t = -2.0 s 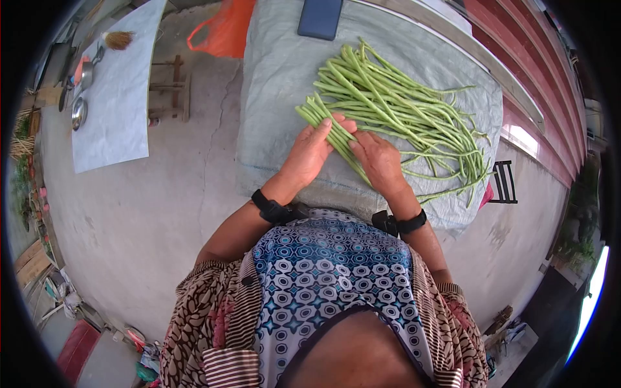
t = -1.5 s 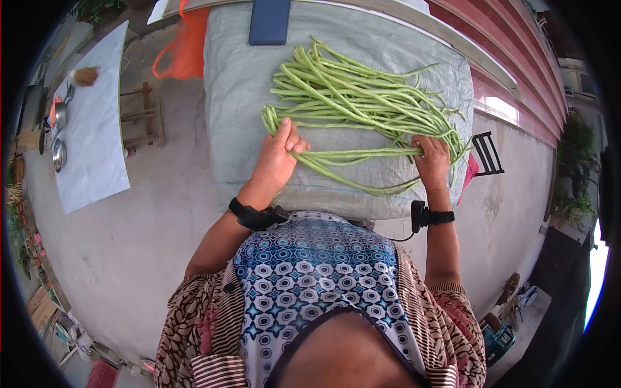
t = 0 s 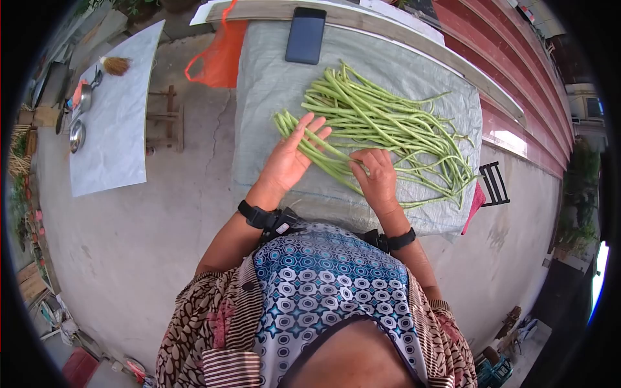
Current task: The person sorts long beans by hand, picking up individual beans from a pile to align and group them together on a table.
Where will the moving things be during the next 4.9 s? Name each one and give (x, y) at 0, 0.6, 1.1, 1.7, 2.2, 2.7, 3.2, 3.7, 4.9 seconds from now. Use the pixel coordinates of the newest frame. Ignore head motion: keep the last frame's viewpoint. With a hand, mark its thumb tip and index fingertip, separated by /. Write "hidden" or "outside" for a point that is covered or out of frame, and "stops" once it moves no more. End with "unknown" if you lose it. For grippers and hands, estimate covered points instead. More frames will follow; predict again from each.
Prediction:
large bunch of green long beans: (342, 169) (342, 169) (340, 169) (347, 172) (341, 172) (346, 173) (343, 169) (356, 175) (342, 178)
left hand: (298, 123)/(311, 115) (301, 130)/(311, 124) (301, 126)/(315, 117) (302, 127)/(311, 131) (297, 125)/(308, 124) (300, 128)/(310, 129) (297, 124)/(311, 122) (309, 128)/(310, 137) (301, 136)/(308, 135)
right hand: (354, 165)/(356, 157) (377, 133)/(382, 125) (353, 166)/(356, 159) (384, 120)/(387, 111) (354, 167)/(353, 157) (374, 117)/(375, 106) (355, 160)/(357, 150) (440, 141)/(441, 136) (359, 140)/(361, 130)

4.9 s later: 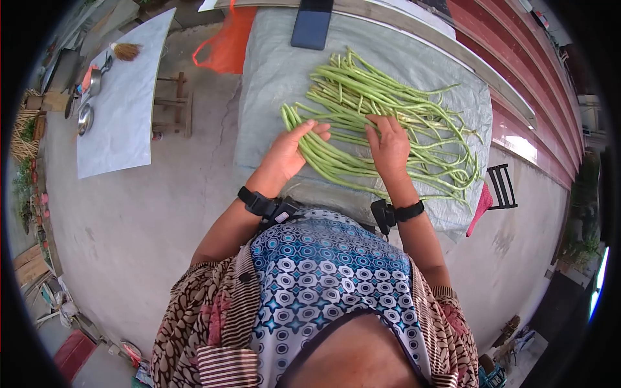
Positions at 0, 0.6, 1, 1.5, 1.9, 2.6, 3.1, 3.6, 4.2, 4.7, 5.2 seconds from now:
large bunch of green long beans: (349, 166) (348, 162) (362, 162) (364, 168) (355, 168) (352, 167) (351, 163) (354, 166) (353, 172) (346, 171) (338, 168)
left hand: (309, 121)/(317, 121) (315, 114)/(322, 111) (317, 115)/(318, 119) (312, 118)/(314, 121) (313, 123)/(316, 121) (311, 119)/(319, 116) (315, 118)/(320, 114) (312, 121)/(312, 121) (306, 128)/(307, 130) (302, 130)/(304, 127) (304, 121)/(311, 119)
right hand: (368, 129)/(370, 118) (357, 157)/(359, 146) (436, 155)/(437, 148) (468, 173)/(471, 159) (367, 134)/(365, 122) (365, 142)/(373, 134) (361, 150)/(366, 145) (420, 155)/(420, 148) (460, 162)/(463, 155) (358, 146)/(360, 137) (342, 150)/(348, 144)

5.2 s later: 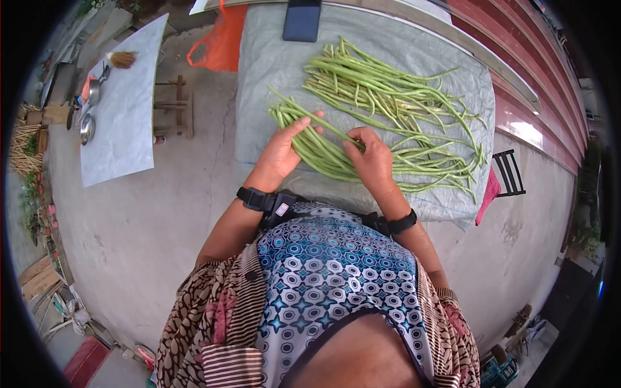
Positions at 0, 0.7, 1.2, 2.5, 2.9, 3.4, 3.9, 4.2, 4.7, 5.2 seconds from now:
large bunch of green long beans: (343, 163) (345, 159) (346, 160) (423, 133) (435, 140) (422, 122) (414, 119) (430, 119) (430, 126) (430, 126)
small bunch of green long beans: hidden hidden hidden hidden hidden hidden hidden hidden (370, 77) (359, 88)
left hand: (305, 117)/(313, 114) (307, 116)/(318, 116) (307, 117)/(308, 118) (320, 88)/(324, 79) (352, 85)/(361, 69) (328, 89)/(331, 89) (325, 84)/(330, 84) (308, 80)/(313, 78) (288, 99)/(275, 103) (297, 107)/(296, 103)
right hand: (346, 144)/(352, 138) (364, 156)/(367, 152) (373, 138)/(377, 128) (371, 184)/(370, 187) (447, 167)/(417, 124) (497, 148)/(480, 128) (505, 155)/(504, 148) (454, 169)/(460, 178) (360, 97)/(356, 73) (361, 95)/(365, 82)

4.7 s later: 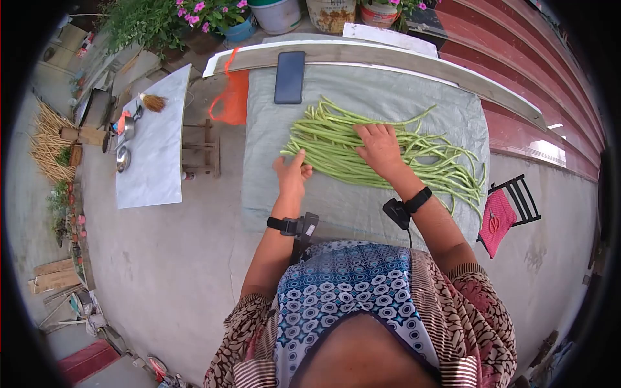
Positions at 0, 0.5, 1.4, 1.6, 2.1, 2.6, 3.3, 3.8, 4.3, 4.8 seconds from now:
small bunch of green long beans: (369, 128) (359, 140) (352, 159) (348, 170) (355, 165) (372, 172) (392, 184) (382, 183) (393, 182) (412, 155)
left hand: (301, 152)/(292, 154) (308, 160)/(307, 156) (301, 151)/(305, 144) (305, 155)/(310, 144) (329, 162)/(334, 148) (341, 151)/(350, 159) (327, 150)/(334, 164) (333, 154)/(340, 172) (319, 156)/(328, 177) (327, 116)/(344, 129)
right hand: (361, 147)/(356, 126) (361, 146)/(363, 135) (349, 166)/(352, 157) (342, 175)/(343, 164) (353, 169)/(354, 159) (365, 176)/(365, 167) (496, 165)/(500, 160) (382, 194)/(379, 163) (478, 172)/(477, 168) (512, 146)/(528, 133)

